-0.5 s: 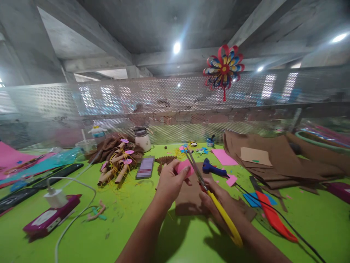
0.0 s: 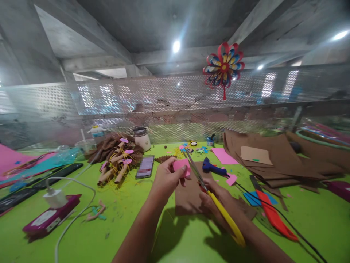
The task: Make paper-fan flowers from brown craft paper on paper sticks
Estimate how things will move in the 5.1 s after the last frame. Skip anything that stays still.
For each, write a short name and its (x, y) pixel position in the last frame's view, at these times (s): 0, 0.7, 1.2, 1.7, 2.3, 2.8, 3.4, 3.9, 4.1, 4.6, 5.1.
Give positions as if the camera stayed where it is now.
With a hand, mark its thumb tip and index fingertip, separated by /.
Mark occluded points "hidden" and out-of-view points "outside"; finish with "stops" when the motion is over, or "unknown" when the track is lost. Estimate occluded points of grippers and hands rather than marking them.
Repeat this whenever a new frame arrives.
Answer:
yellow and red handled scissors: (207, 190) (206, 193) (206, 195) (214, 184) (223, 178) (213, 185) (207, 191) stops
small pink paper square: (183, 168) (181, 173) (181, 174) (182, 174) (202, 184) (190, 167) (184, 170) stops
left hand: (191, 167)/(184, 169) (188, 175)/(186, 171) (186, 177)/(184, 172) (190, 176)/(185, 172) (208, 187)/(204, 190) (194, 166)/(193, 169) (186, 167)/(186, 168) (188, 169)/(188, 169) stops
right hand: (200, 195)/(197, 188) (201, 200)/(196, 193) (199, 199)/(197, 193) (205, 187)/(205, 183) (210, 183)/(211, 173) (203, 185)/(201, 178) (200, 196)/(195, 185) (200, 195)/(196, 187) (201, 194)/(197, 188) (201, 197)/(196, 188) (202, 197)/(198, 189)

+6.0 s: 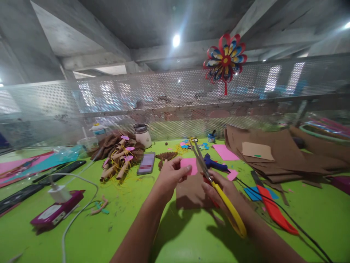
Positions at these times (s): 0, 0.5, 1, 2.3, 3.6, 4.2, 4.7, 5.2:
yellow and red handled scissors: (212, 183) (210, 187) (210, 186) (211, 187) (210, 187) (211, 187) (212, 183) (218, 179)
small pink paper square: (189, 166) (186, 167) (186, 167) (186, 167) (185, 167) (186, 167) (186, 165) (181, 166)
left hand: (194, 167)/(190, 169) (190, 163)/(189, 170) (190, 164)/(191, 167) (190, 164)/(192, 167) (190, 164)/(192, 167) (190, 164)/(192, 167) (191, 162)/(190, 165) (185, 159)/(184, 163)
right hand: (202, 184)/(200, 177) (200, 189)/(200, 182) (202, 189)/(199, 183) (202, 191)/(199, 184) (202, 188)/(200, 183) (202, 187)/(199, 183) (203, 183)/(204, 177) (209, 175)/(209, 166)

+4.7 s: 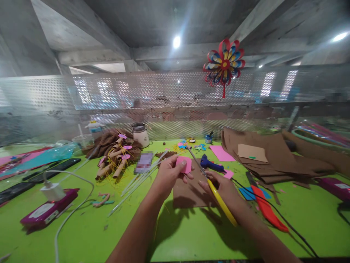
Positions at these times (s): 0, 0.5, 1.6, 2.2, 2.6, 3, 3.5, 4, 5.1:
yellow and red handled scissors: (209, 183) (215, 179) (256, 163) (260, 162) (260, 162) (260, 162) (260, 162) (260, 162) hidden
small pink paper square: (184, 164) (180, 163) (191, 181) (194, 181) (194, 188) stops
translucent hot glue stick: hidden hidden hidden hidden hidden hidden (146, 173) (182, 157) (184, 149)
left hand: (189, 162)/(188, 165) (183, 159)/(182, 162) (192, 177)/(194, 179) (191, 172)/(193, 174) (155, 163)/(154, 159) (150, 169)/(149, 167) (148, 163)/(147, 164) (168, 164)/(165, 167) (171, 166)/(170, 167)
right hand: (201, 183)/(201, 177) (206, 175)/(206, 166) (243, 153)/(246, 153) (195, 184)/(200, 189) (199, 182)/(199, 176) (197, 182)/(195, 183) (197, 181)/(195, 184) (206, 166)/(204, 161) unknown

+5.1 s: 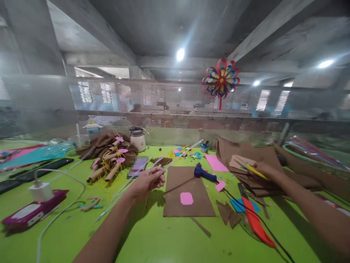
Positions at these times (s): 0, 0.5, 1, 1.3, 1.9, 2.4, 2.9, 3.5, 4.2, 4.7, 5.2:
yellow and red handled scissors: hidden (213, 171) (196, 164) (200, 167) (195, 167) (197, 167) (195, 167) (194, 167) (195, 168) (224, 162) (237, 174)
translucent hot glue stick: (179, 156) (174, 154) (175, 154) (178, 154) (175, 155) (176, 156) (176, 156) (175, 156) (172, 161) (158, 160) (165, 165)
left hand: (165, 172)/(164, 174) (162, 171)/(161, 171) (163, 172)/(162, 172) (164, 172)/(163, 173) (164, 173)/(162, 174) (164, 173)/(163, 175) (164, 173)/(162, 175) (164, 173)/(161, 175) (163, 175)/(162, 176) (156, 168)/(157, 166) (163, 172)/(161, 171)

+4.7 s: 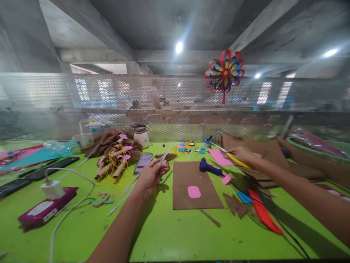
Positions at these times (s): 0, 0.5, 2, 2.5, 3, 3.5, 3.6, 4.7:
yellow and red handled scissors: (230, 156) (242, 167) (250, 168) stops
translucent hot glue stick: (165, 156) (172, 160) (225, 144) (223, 160) (226, 159) (228, 144) (230, 144) (208, 173)
blue hot glue gun: (208, 167) (208, 167) (208, 167) (208, 167) (211, 164) (217, 146) (220, 145) (193, 159)
left hand: (163, 163)/(163, 162) (170, 167)/(168, 166) (184, 174)/(181, 176) (191, 174)/(189, 178) (189, 174)/(187, 177) (202, 188)/(201, 180) (201, 184)/(201, 179) (195, 165)/(197, 165)
right hand: (226, 157)/(230, 158) (234, 157)/(234, 158) (219, 146)/(220, 149) (220, 164)/(217, 164) (214, 167)/(214, 164) (218, 144)/(222, 143) (221, 143)/(224, 143) (195, 170)/(195, 168)

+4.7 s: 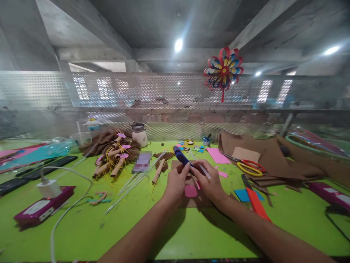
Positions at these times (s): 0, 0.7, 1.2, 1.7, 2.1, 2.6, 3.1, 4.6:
translucent hot glue stick: (205, 172) (233, 170) (228, 164) (224, 169) (225, 172) (226, 170) (227, 174) (241, 172)
blue hot glue gun: (182, 158) (183, 159) (180, 155) (183, 155) (184, 155) (185, 155) (186, 156) (199, 157)
left hand: (192, 164)/(194, 164) (190, 166)/(190, 169) (189, 167)/(186, 172) (190, 170)/(189, 173) (190, 171)/(189, 172) (190, 172)/(189, 170) (190, 173)/(189, 172) (192, 178)/(194, 182)
right hand: (192, 169)/(192, 166) (230, 162)/(212, 164) (213, 163)/(212, 160) (212, 171)/(211, 166) (211, 172)/(211, 168) (213, 169)/(214, 168) (212, 171)/(211, 169) (197, 163)/(195, 167)

